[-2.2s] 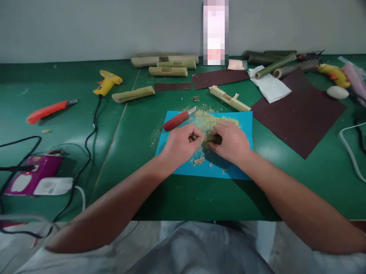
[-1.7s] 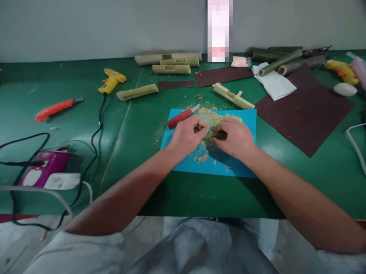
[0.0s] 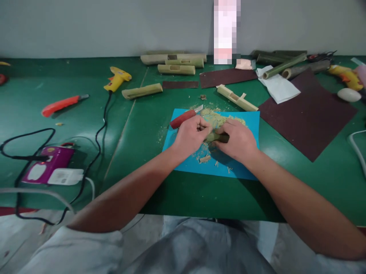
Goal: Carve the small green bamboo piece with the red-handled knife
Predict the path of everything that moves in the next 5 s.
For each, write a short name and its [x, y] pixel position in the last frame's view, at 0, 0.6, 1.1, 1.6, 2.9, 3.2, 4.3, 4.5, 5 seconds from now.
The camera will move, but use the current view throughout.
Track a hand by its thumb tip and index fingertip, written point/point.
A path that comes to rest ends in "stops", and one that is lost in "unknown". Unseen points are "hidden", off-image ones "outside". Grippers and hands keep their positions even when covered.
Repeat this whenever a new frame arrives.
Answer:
small folded sandpaper scrap: [201, 127] [200, 131] [202, 126] [198, 130] [205, 140] [202, 134] [201, 132] [203, 132] [200, 131]

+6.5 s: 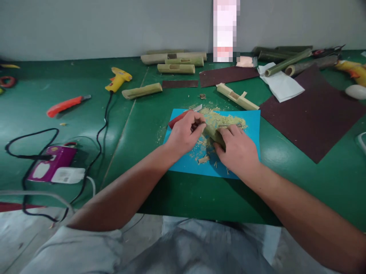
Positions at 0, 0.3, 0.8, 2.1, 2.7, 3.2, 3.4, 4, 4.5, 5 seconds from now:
small folded sandpaper scrap: [196, 124] [196, 124] [195, 125] [201, 125] [203, 133] [202, 133] hidden hidden hidden hidden
left hand: [203, 126]/[204, 123] [202, 126]/[205, 123] [203, 128]/[204, 127] [202, 128]/[204, 122] [208, 134]/[207, 131] [206, 132]/[207, 132] [207, 132]/[207, 136] [209, 133]/[206, 140] stops
right hand: [217, 142]/[217, 135] [219, 141]/[217, 136] [215, 144]/[216, 138] [214, 141]/[215, 138] [218, 141]/[217, 136] [215, 143]/[216, 141] [215, 143]/[215, 141] stops

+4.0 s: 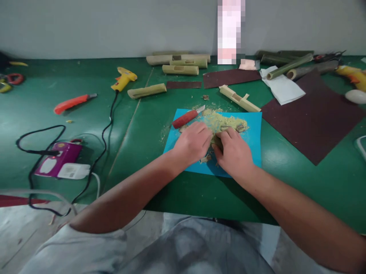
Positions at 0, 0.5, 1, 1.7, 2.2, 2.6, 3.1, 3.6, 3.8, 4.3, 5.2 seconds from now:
small folded sandpaper scrap: hidden hidden hidden hidden hidden [200, 132] hidden hidden hidden [201, 136] [187, 125]
left hand: [212, 133]/[208, 139] [211, 132]/[208, 138] [210, 132]/[208, 139] [211, 131]/[209, 138] [211, 132]/[208, 138] [209, 130]/[207, 138] [211, 134]/[209, 140] [211, 135]/[208, 143] [210, 135]/[208, 142] [209, 134]/[207, 142] [196, 122]/[198, 125]

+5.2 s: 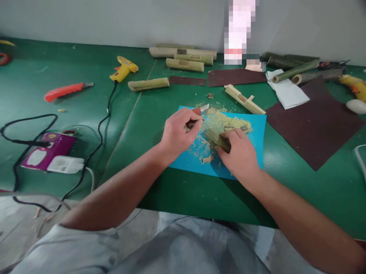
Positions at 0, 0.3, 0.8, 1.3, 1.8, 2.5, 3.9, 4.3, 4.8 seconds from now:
small green bamboo piece: [218, 139] [220, 139] [222, 138] [221, 144] stops
small folded sandpaper scrap: [192, 123] [201, 128] [202, 128] [205, 144] [200, 139] [200, 141] [202, 143] [202, 140] [205, 142]
left hand: [201, 121]/[203, 124] [208, 127]/[212, 128] [209, 131]/[210, 127] [208, 134]/[208, 135] [207, 142]/[208, 143] [208, 144]/[207, 146] stops
right hand: [220, 145]/[220, 139] [223, 144]/[222, 138] [230, 143]/[223, 136] [220, 147]/[220, 140] stops

